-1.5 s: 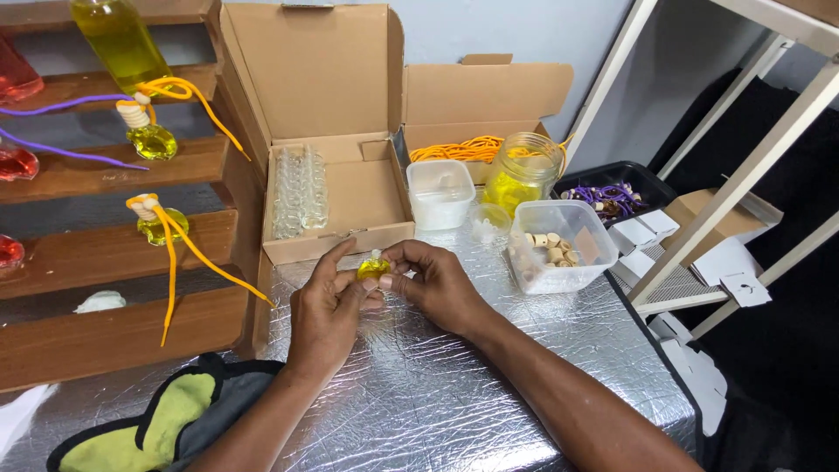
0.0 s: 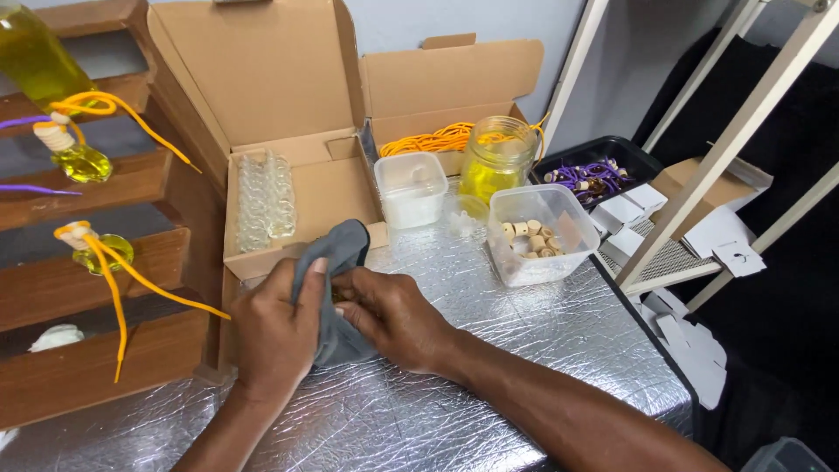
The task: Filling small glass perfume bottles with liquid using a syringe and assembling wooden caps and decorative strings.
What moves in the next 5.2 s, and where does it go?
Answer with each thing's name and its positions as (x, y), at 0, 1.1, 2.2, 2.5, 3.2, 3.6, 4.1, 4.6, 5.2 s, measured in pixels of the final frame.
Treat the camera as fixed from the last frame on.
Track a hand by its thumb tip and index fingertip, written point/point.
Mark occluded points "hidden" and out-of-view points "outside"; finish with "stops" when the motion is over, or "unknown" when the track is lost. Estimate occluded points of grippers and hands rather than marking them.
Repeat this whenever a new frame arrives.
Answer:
small glass bottle of yellow perfume: hidden (348, 262) (336, 278) (342, 280) (348, 284) (348, 287) (348, 288) (322, 287) (322, 285)
gray and green cloth: (336, 295) (216, 421) (143, 388) stops
wooden bottle cap: hidden hidden hidden hidden (492, 223) (380, 248) (371, 253) (374, 267) (351, 302)
left hand: (318, 265)/(306, 291) (200, 450)/(168, 354) (344, 291)/(344, 271) (351, 292)/(352, 277) (356, 296)/(360, 281) (356, 299)/(361, 283) (356, 302)/(361, 284) (330, 295)/(321, 267) (353, 299)/(350, 268)
right hand: (338, 309)/(333, 295) (355, 268)/(350, 249) (529, 224)/(519, 223) (528, 247)/(510, 250) (503, 238)/(487, 218) (381, 255)/(364, 240) (365, 266)/(360, 243) (372, 275)/(363, 257) (358, 314)/(323, 255)

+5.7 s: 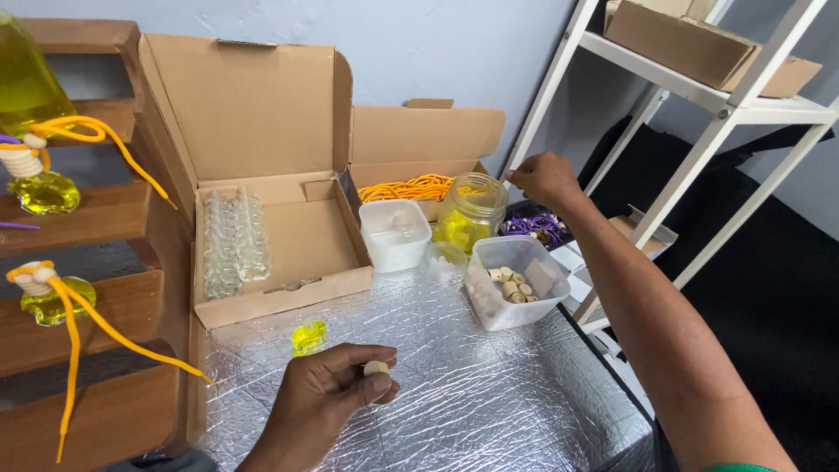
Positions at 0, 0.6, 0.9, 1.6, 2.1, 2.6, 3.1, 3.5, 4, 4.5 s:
wooden bottle cap: (376, 371) (379, 368) (381, 367) (402, 404) (395, 399) (387, 394) (374, 376) (372, 372) (365, 355) (364, 356)
orange string: hidden (491, 150) (536, 109) (478, 337) (465, 367) (503, 431) (453, 430) (451, 430) (508, 369) (509, 372)
left hand: (389, 384)/(395, 355) (385, 373)/(395, 357) (386, 376)/(386, 358) (410, 407)/(411, 328) (432, 469)/(436, 471) (388, 397)/(401, 376) (381, 391)/(380, 367) (383, 387)/(372, 365) (377, 374)/(373, 339) (379, 374)/(369, 344)
right hand: (506, 173)/(515, 183) (510, 123)/(514, 126) outside (474, 209)/(461, 196) (503, 185)/(502, 172) (449, 322)/(446, 321) (406, 370)/(402, 374) (404, 367)/(406, 375) (392, 366)/(386, 359) (393, 360)/(389, 361)

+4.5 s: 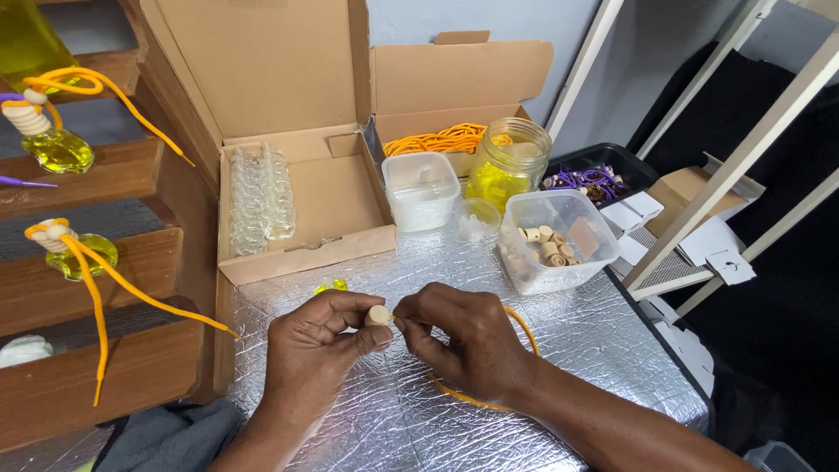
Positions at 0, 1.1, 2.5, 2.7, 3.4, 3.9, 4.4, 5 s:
wooden bottle cap: (378, 316) (380, 311) (404, 307) (430, 271) (443, 251) (415, 292) (393, 321) (353, 286)
orange string: (531, 341) (529, 338) (528, 398) (539, 375) (424, 279) (403, 318) (412, 321) (384, 274)
left hand: (393, 334)/(383, 304) (389, 328)/(378, 289) (376, 317)/(374, 320) (343, 307)/(345, 300) (343, 373)/(344, 379) (378, 327)/(379, 310) (393, 338)/(396, 311) (357, 299)/(355, 269)
right hand: (402, 322)/(397, 323) (403, 320)/(390, 305) (396, 320)/(399, 314) (420, 285)/(425, 274) (433, 265)/(439, 253) (420, 306)/(405, 283) (404, 337)/(403, 312) (372, 360)/(373, 334)

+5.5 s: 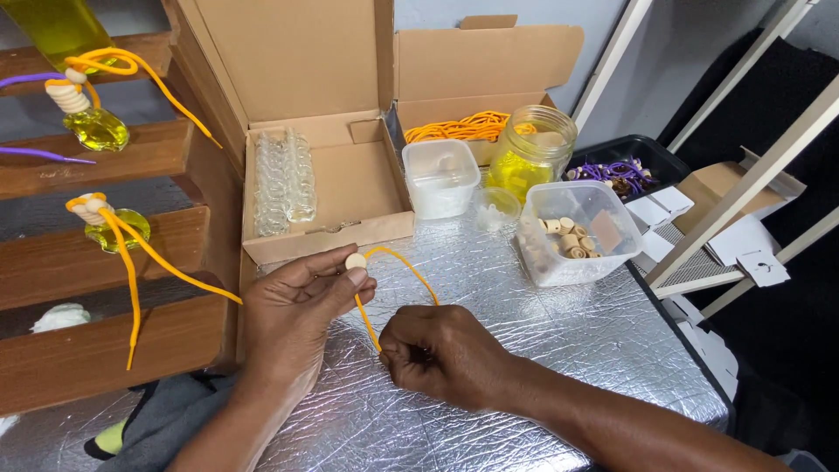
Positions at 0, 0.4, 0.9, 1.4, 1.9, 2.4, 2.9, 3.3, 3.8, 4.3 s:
wooden bottle cap: (355, 264) (332, 250) (343, 257) (353, 263) (331, 254) (316, 248) (310, 247) (312, 244) (371, 277) (303, 242)
orange string: (381, 249) (357, 247) (370, 253) (375, 262) (368, 287) (362, 288) (360, 286) (365, 283) (396, 296) (369, 293)
left hand: (359, 275)/(352, 251) (335, 260)/(324, 236) (351, 271)/(338, 243) (362, 277)/(347, 248) (342, 265)/(324, 240) (325, 252)/(311, 238) (323, 250)/(304, 236) (320, 249)/(306, 233) (376, 291)/(367, 265) (308, 245)/(294, 226)
right hand: (399, 350)/(404, 365) (406, 356)/(412, 368) (420, 276)/(413, 281) (385, 329)/(376, 272) (392, 319)/(390, 346) (401, 321)/(392, 320) (404, 326)/(403, 328) (398, 320)/(399, 316) (401, 311)/(392, 330) (421, 343)/(431, 366)

